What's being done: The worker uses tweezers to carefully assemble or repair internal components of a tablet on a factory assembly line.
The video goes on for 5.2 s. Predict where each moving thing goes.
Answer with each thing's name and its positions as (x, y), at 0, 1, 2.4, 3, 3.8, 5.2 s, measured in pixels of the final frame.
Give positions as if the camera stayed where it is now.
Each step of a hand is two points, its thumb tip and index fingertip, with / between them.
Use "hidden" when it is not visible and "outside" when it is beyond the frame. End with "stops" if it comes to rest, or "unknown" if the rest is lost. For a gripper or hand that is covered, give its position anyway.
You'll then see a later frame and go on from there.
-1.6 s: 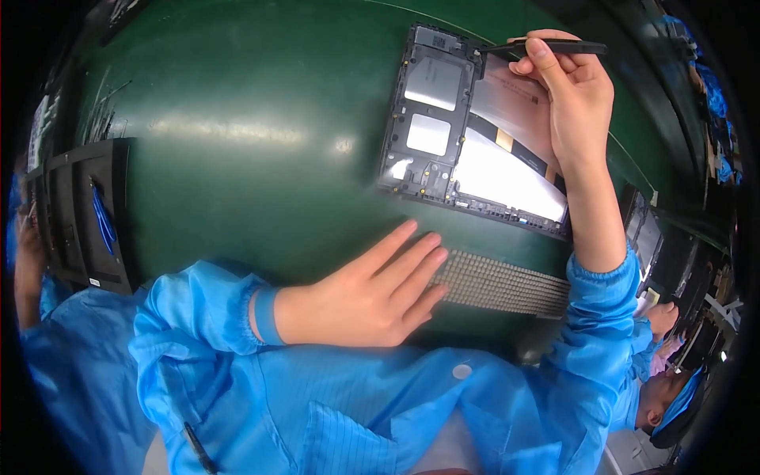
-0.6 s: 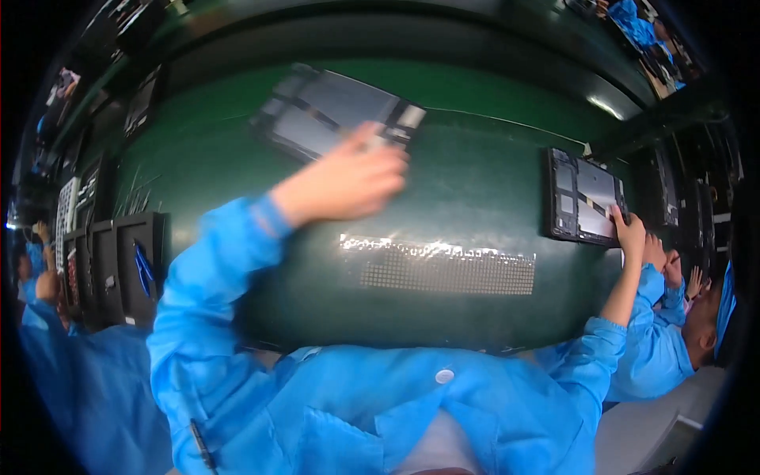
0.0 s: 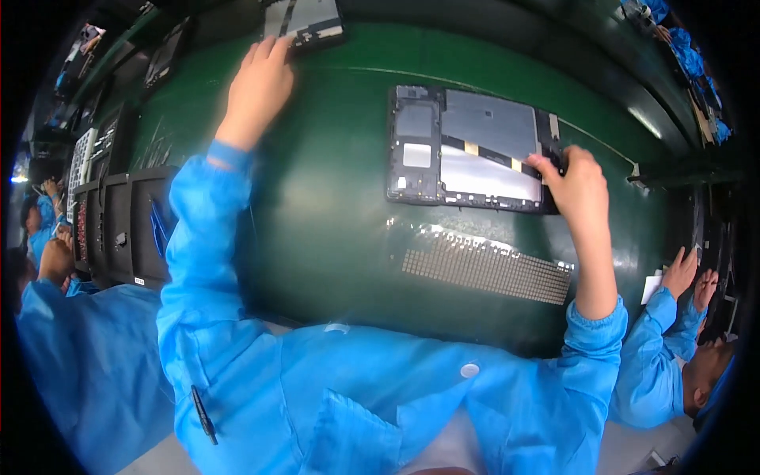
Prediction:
black tweezers: (563, 162) (492, 253) (519, 207) (489, 248) (532, 201) (507, 255)
open tablet chassis: (302, 14) hidden hidden hidden (260, 50) (260, 50)
left hand: (283, 59)/(289, 39) (423, 306)/(459, 264) (424, 297)/(458, 263) unknown
right hand: (536, 162)/(570, 174) (468, 264)/(474, 245) (503, 208)/(507, 194) (469, 259)/(474, 240) (523, 204)/(526, 186) (482, 261)/(488, 246)

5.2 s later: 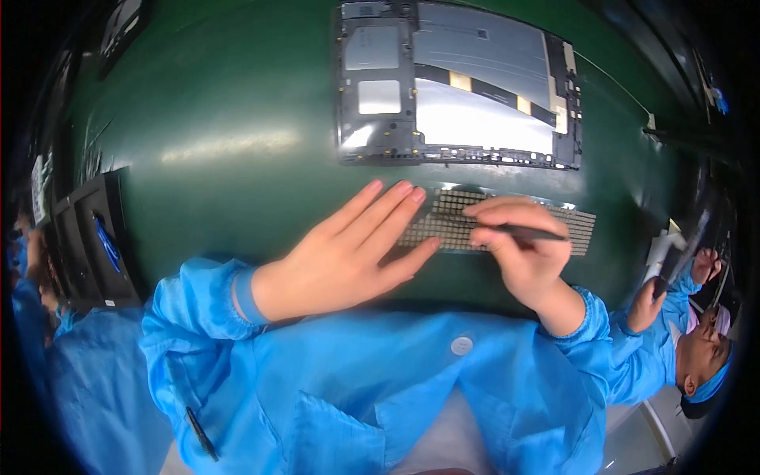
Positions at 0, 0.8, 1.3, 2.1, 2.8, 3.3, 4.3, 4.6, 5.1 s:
black tweezers: (505, 228) (593, 176) (485, 223) (600, 171) (583, 212) (490, 226) outside outside (682, 174)
left hand: (397, 275)/(436, 239) (397, 257)/(428, 240) (390, 259)/(435, 241) unknown
right hand: (473, 234)/(481, 217) (574, 171)/(584, 159) (459, 238)/(464, 214) (597, 171)/(600, 158) (555, 211)/(567, 194) (466, 233)/(472, 211) outside outside (678, 165)/(677, 156)

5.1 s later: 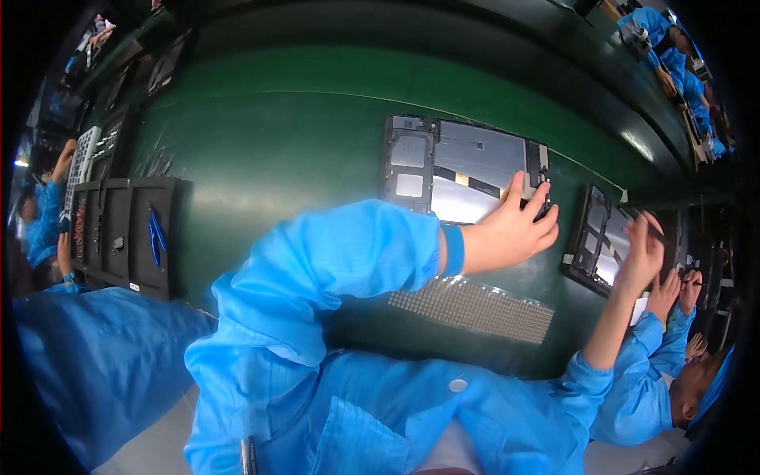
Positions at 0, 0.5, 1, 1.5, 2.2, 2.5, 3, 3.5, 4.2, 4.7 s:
black tweezers: (648, 228) (475, 114) (474, 114) (650, 235) (597, 203) (610, 212) (590, 208) (588, 210) (585, 214) (580, 219)
open tablet chassis: (467, 176) (464, 177) (464, 175) (352, 63) (274, 32) stops
open tablet chassis: (603, 241) (603, 241) (603, 241) (607, 246) (538, 200) (546, 199) (531, 197) (540, 207) (531, 201) (527, 196)
left hand: (530, 246)/(555, 227) (535, 240)/(556, 215) (535, 241)/(556, 215) (356, 144)/(350, 141) (396, 328)/(429, 301) (420, 308)/(449, 271) (483, 201)/(476, 161) (486, 233)/(480, 184) (457, 241)/(484, 216) (457, 235)/(476, 217)
right hand: (643, 222)/(643, 214) (462, 122)/(463, 113) (461, 120)/(462, 113) (645, 231)/(655, 229) (568, 196)/(605, 192) (593, 204)/(613, 211) (584, 205)/(595, 200) (580, 207)/(590, 208) (577, 213)/(585, 210) (573, 217)/(586, 202)

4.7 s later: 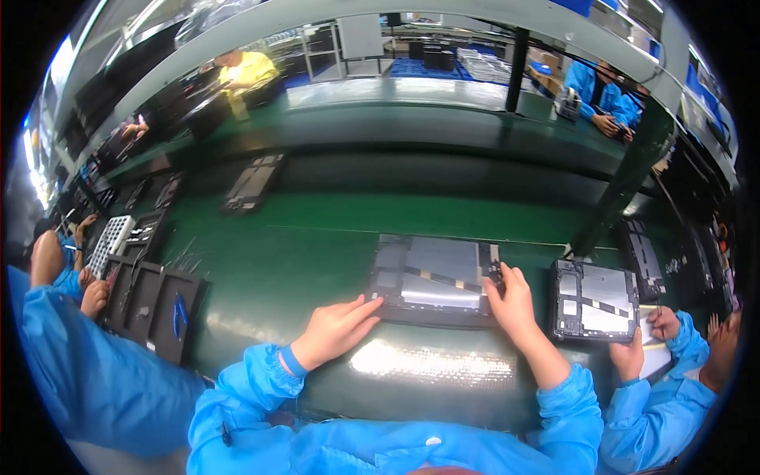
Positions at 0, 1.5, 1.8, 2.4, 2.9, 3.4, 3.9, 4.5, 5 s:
left hand: (373, 318)/(380, 300) (386, 463)/(407, 464) outside/(389, 474) outside outside/(433, 457) (341, 458)/(357, 439) (301, 458)/(297, 462) (303, 456)/(298, 455) (370, 381)/(376, 374)

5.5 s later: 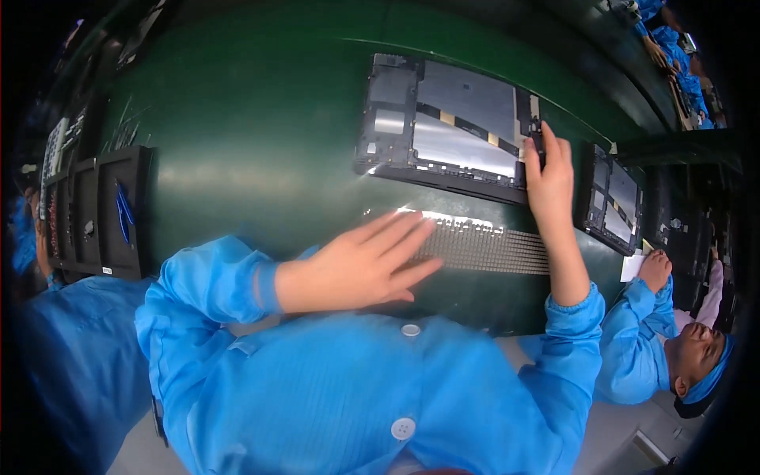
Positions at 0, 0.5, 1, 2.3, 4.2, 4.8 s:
black tweezers: (538, 142) (482, 225) (489, 213) (490, 180) (505, 179) (520, 195)
left hand: (401, 299)/(439, 267) (394, 289)/(433, 241) (399, 285)/(432, 237) (398, 281)/(423, 238) stops
right hand: (530, 144)/(545, 127) (457, 237)/(459, 212) (470, 227)/(475, 207) (471, 186)/(475, 168) (489, 187)/(493, 171) (488, 204)/(496, 184)

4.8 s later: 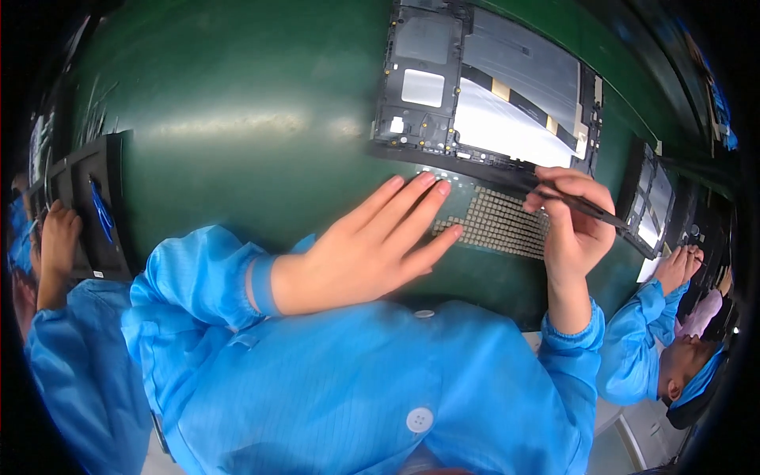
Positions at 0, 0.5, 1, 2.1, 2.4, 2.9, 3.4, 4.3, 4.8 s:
black tweezers: (576, 203) (513, 227) (604, 189) (514, 229) (595, 213) (515, 230) (538, 242) (610, 203) (604, 191)
right hand: (537, 203)/(552, 183) (488, 235)/(494, 214) (588, 188)/(596, 175) (489, 233)/(497, 214) (567, 210)/(579, 197) (489, 237)/(495, 215) (509, 237)/(520, 220) (587, 196)/(597, 187) (581, 185)/(586, 177)

